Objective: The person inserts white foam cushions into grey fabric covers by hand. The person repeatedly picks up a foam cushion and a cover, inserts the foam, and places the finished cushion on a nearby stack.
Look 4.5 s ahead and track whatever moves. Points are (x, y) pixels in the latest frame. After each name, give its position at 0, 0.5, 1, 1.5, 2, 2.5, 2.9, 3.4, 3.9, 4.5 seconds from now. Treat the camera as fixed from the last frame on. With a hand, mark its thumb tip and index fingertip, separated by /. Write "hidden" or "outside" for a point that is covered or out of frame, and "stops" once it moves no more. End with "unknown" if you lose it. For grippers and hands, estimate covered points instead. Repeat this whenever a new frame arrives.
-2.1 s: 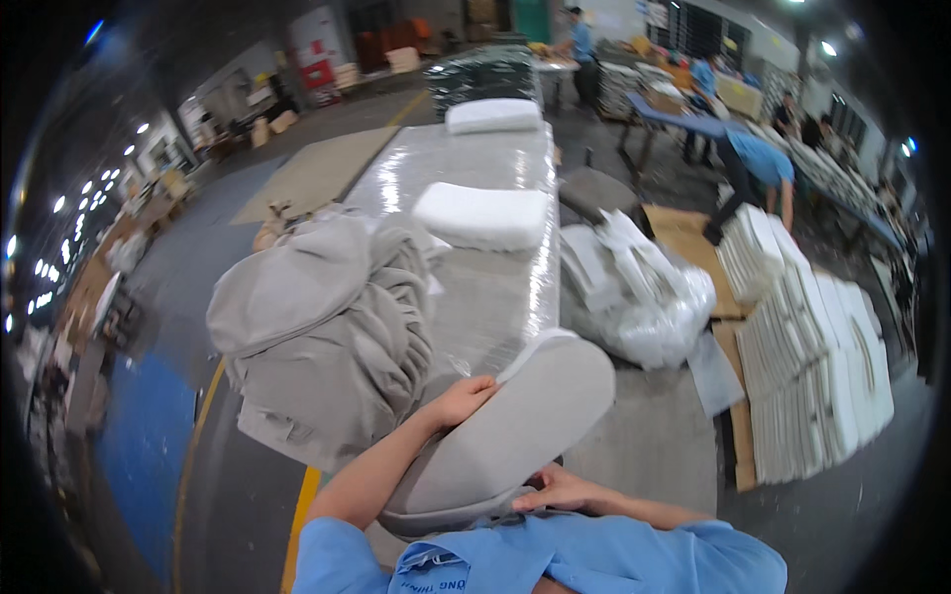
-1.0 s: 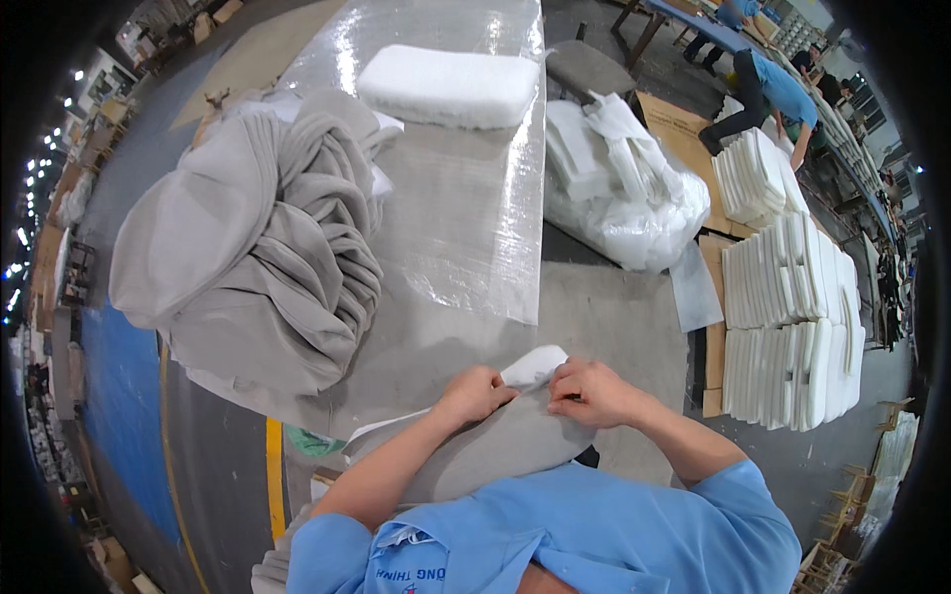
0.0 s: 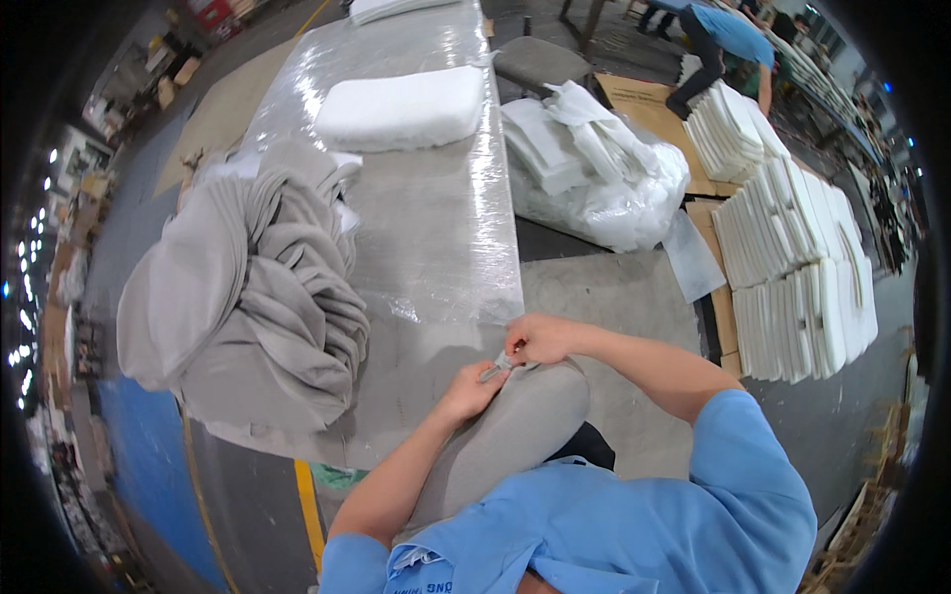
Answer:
foam cushion in grey fabric cover: (498, 438) (477, 416) (443, 401) (448, 403) (499, 414) (533, 421) (524, 420) (511, 419) (514, 418) (510, 409)
left hand: (504, 374)/(498, 376) (468, 382)/(466, 392) (453, 357)/(462, 361) (455, 358)/(465, 362) (486, 370)/(484, 382) (510, 366)/(504, 376) (511, 352)/(506, 364) (508, 346)/(503, 360) (523, 336)/(508, 352) (529, 332)/(517, 344)
right hand: (510, 362)/(510, 359) (535, 364)/(529, 360) (502, 361)/(508, 351) (507, 353)/(506, 354) (556, 347)/(534, 352) (554, 363)/(529, 372) (545, 371)/(525, 377) (536, 367)/(528, 369) (526, 371)/(525, 370) (546, 362)/(541, 359)

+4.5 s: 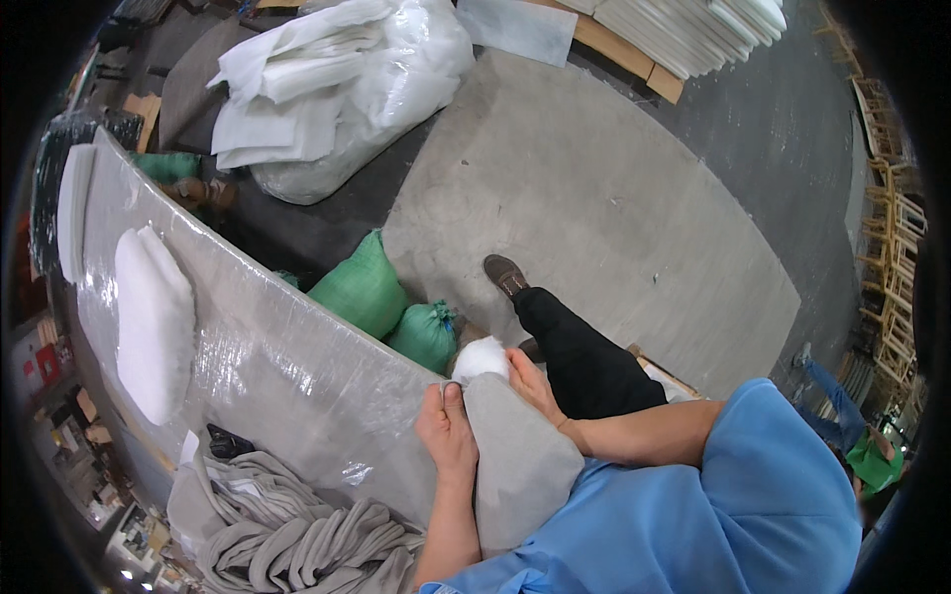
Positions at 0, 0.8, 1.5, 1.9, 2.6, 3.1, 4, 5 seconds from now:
foam cushion in grey fabric cover: (517, 463) (537, 449) (547, 438) (553, 411) (548, 457) (559, 452) (573, 449) (597, 448)
left hand: (451, 384)/(456, 399) (482, 375)/(473, 382) (489, 347)/(486, 356) (484, 313)/(484, 334) (490, 367)/(492, 382) (496, 379)/(489, 383) (515, 375)/(510, 386) (519, 375)/(514, 379)
right hand: (501, 362)/(494, 354) (496, 349)/(493, 344) (504, 343)/(516, 341) (495, 308)/(506, 310) (503, 367)/(513, 369) (505, 365)/(521, 367) (515, 361)/(528, 366) (537, 370)/(538, 381)

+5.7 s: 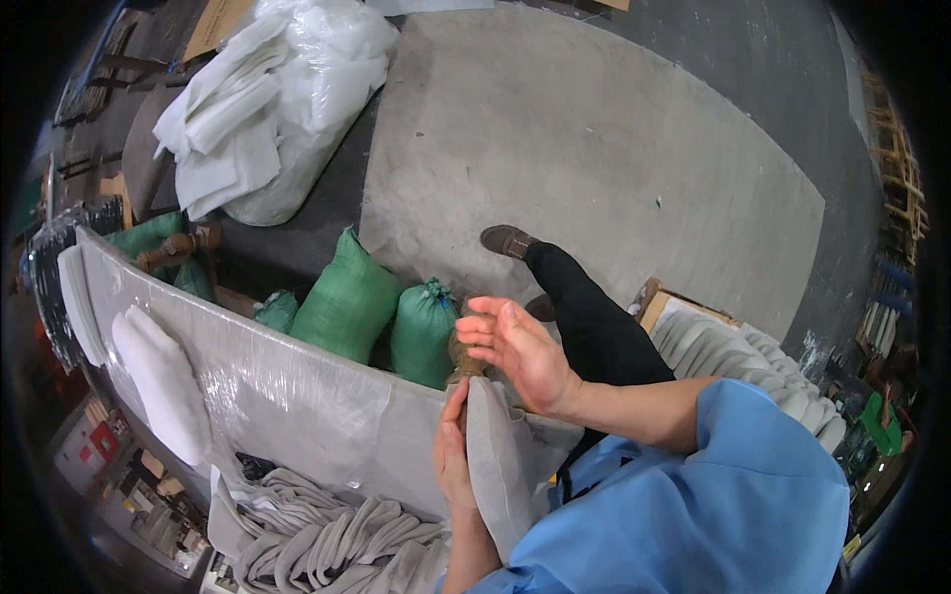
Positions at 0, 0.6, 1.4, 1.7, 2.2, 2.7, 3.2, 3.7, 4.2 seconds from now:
foam cushion in grey fabric cover: (502, 463) (545, 453) (492, 548) (397, 547) (450, 534) (476, 512) (483, 487) (483, 490) (487, 495)
left hand: (443, 423)/(465, 387) (462, 401)/(478, 381) (489, 565)/(478, 535) (412, 548)/(395, 513) (382, 528)/(385, 499) (428, 511)/(435, 477) (416, 375)/(441, 390) (450, 395)/(438, 394) (467, 412)/(458, 407)
right hand: (506, 305)/(472, 308) (486, 322)/(471, 349) (548, 523)/(496, 543) (526, 573)/(470, 560) (428, 524)/(431, 509) (468, 446)/(479, 447) (481, 401)/(481, 410) (465, 382)/(472, 396) (486, 401)/(490, 407)

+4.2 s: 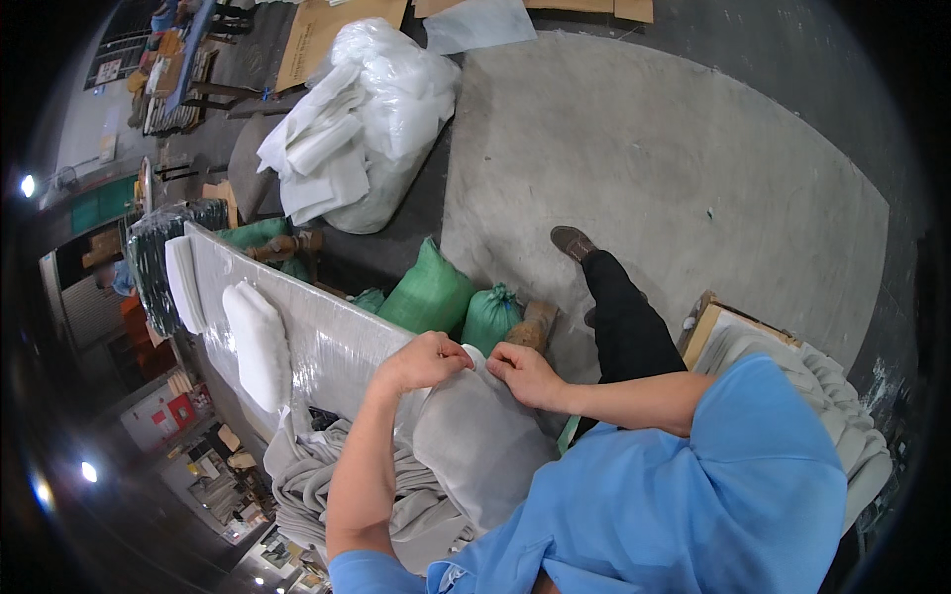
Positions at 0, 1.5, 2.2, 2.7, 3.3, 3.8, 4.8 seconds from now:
foam cushion in grey fabric cover: (475, 441) (508, 405) (550, 390) (552, 378) (506, 386) (523, 360) (469, 404)
left hand: (467, 365)/(466, 364) (494, 316)/(498, 325) (511, 311)/(513, 323) (504, 307)/(508, 310) (481, 418)/(498, 399) (496, 389)/(505, 373) (457, 421)/(464, 418)
right hand: (489, 363)/(493, 370) (502, 311)/(505, 326) (526, 311)/(524, 312) (527, 314)/(521, 324) (476, 271)/(480, 295) (468, 280)/(489, 316) (381, 351)/(397, 369)

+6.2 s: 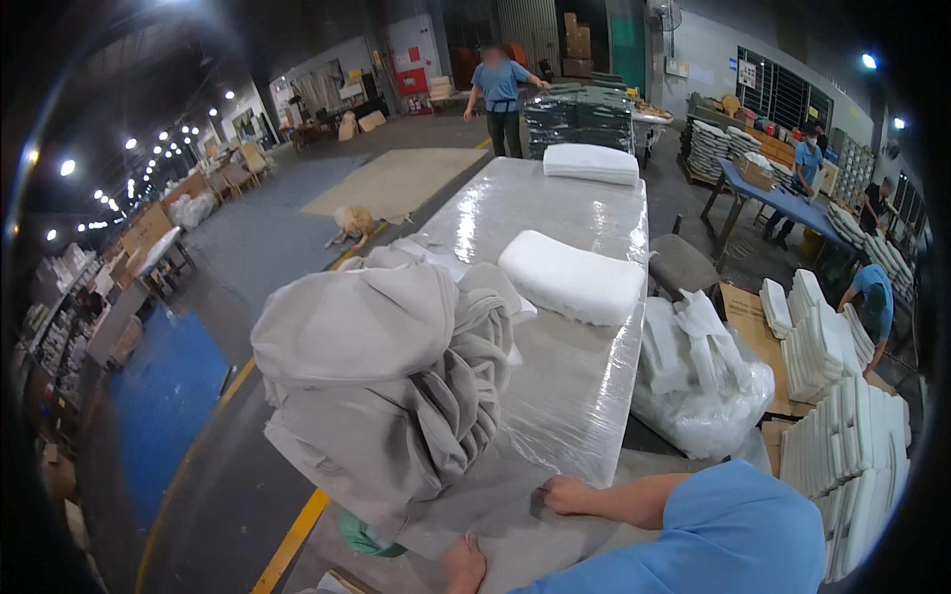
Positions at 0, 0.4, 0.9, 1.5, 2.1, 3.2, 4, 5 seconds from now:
foam cushion in grey fabric cover: (535, 544) (533, 554) (542, 561) (539, 559) (548, 557) (535, 550) (545, 563) (542, 554)
left hand: (482, 536)/(476, 543) (483, 536)/(474, 541) (477, 546)/(474, 559) (468, 552)/(461, 562) (419, 580)/(428, 587) (453, 525)/(475, 533) (488, 532)/(484, 535) (484, 533)/(474, 540)
right hand: (549, 503)/(552, 500) (536, 488)/(545, 489) (547, 489)/(560, 491) (550, 492)/(562, 493) (611, 474)/(612, 463) (589, 557)/(550, 550) (532, 509)/(531, 504) (546, 494)/(545, 490)

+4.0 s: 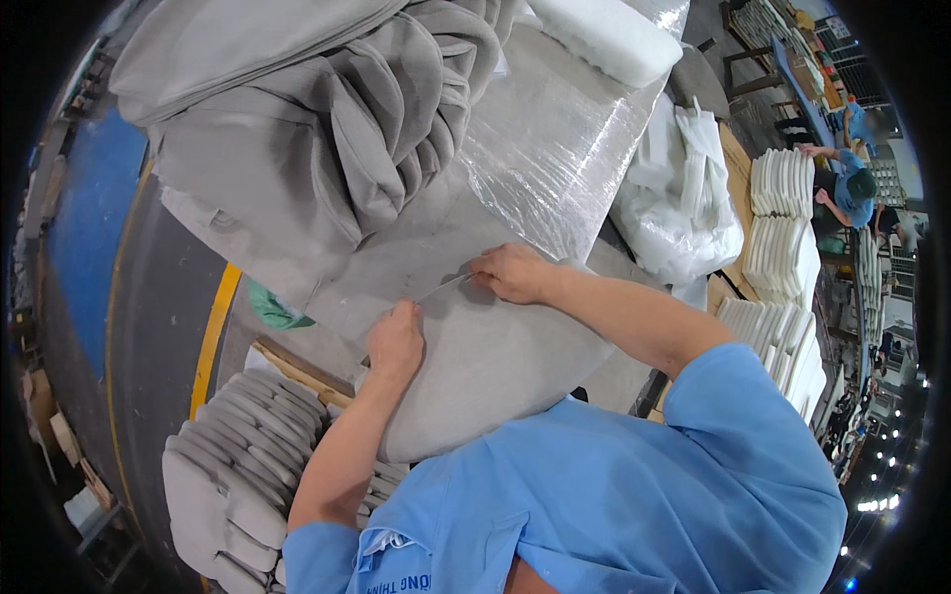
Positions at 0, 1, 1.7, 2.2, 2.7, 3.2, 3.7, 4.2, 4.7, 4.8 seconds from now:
foam cushion in grey fabric cover: (483, 361) (479, 345) (490, 361) (487, 359) (490, 366) (479, 356) (466, 341) (403, 318) (405, 323) (389, 334)
left hand: (415, 308)/(410, 311) (410, 308)/(397, 315) (386, 390)/(369, 400) (376, 373)/(377, 397) (374, 364)/(391, 387) (323, 339)/(353, 345) (268, 289)/(307, 263) (233, 219)/(276, 192) (239, 233)/(277, 194) (259, 244)/(283, 210)
right hand: (475, 283)/(473, 275) (494, 264)/(493, 258) (578, 280)/(595, 289) (575, 262)/(584, 287) (572, 259)/(580, 284) (581, 242)/(576, 260) (625, 321)/(581, 318) (488, 337)/(470, 334) (293, 248)/(272, 231) (288, 245)/(273, 234)

